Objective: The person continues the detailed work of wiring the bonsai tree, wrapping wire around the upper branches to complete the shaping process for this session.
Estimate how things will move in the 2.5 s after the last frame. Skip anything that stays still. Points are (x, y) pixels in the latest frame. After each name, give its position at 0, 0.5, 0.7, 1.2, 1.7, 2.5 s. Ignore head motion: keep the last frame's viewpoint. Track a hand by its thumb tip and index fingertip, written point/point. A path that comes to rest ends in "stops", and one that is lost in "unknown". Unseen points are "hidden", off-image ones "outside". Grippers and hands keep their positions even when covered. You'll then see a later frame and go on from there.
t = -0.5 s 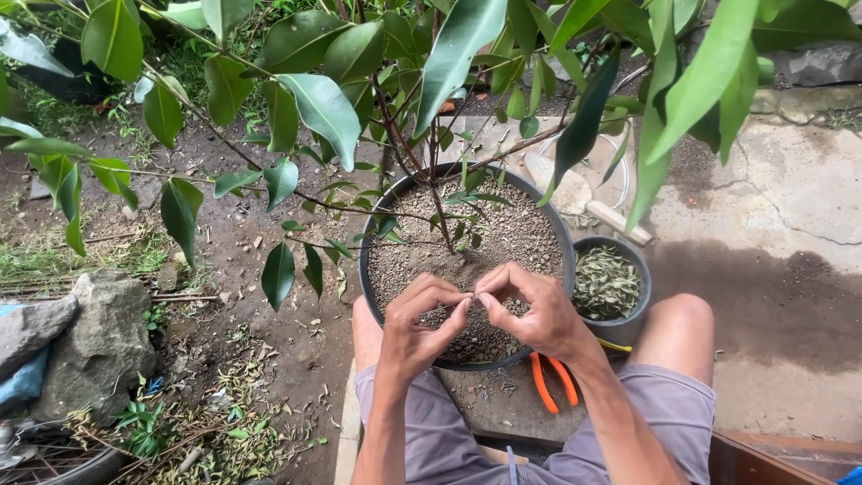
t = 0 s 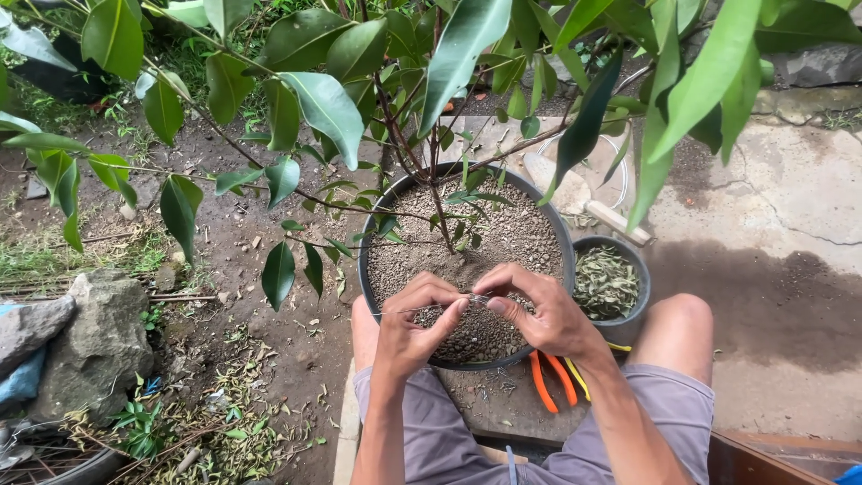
right hand: (491, 295)/(476, 290) (473, 306)/(466, 295) (473, 309)/(473, 301) (473, 298)/(477, 296) (479, 289)/(470, 278) (472, 292)/(471, 292)

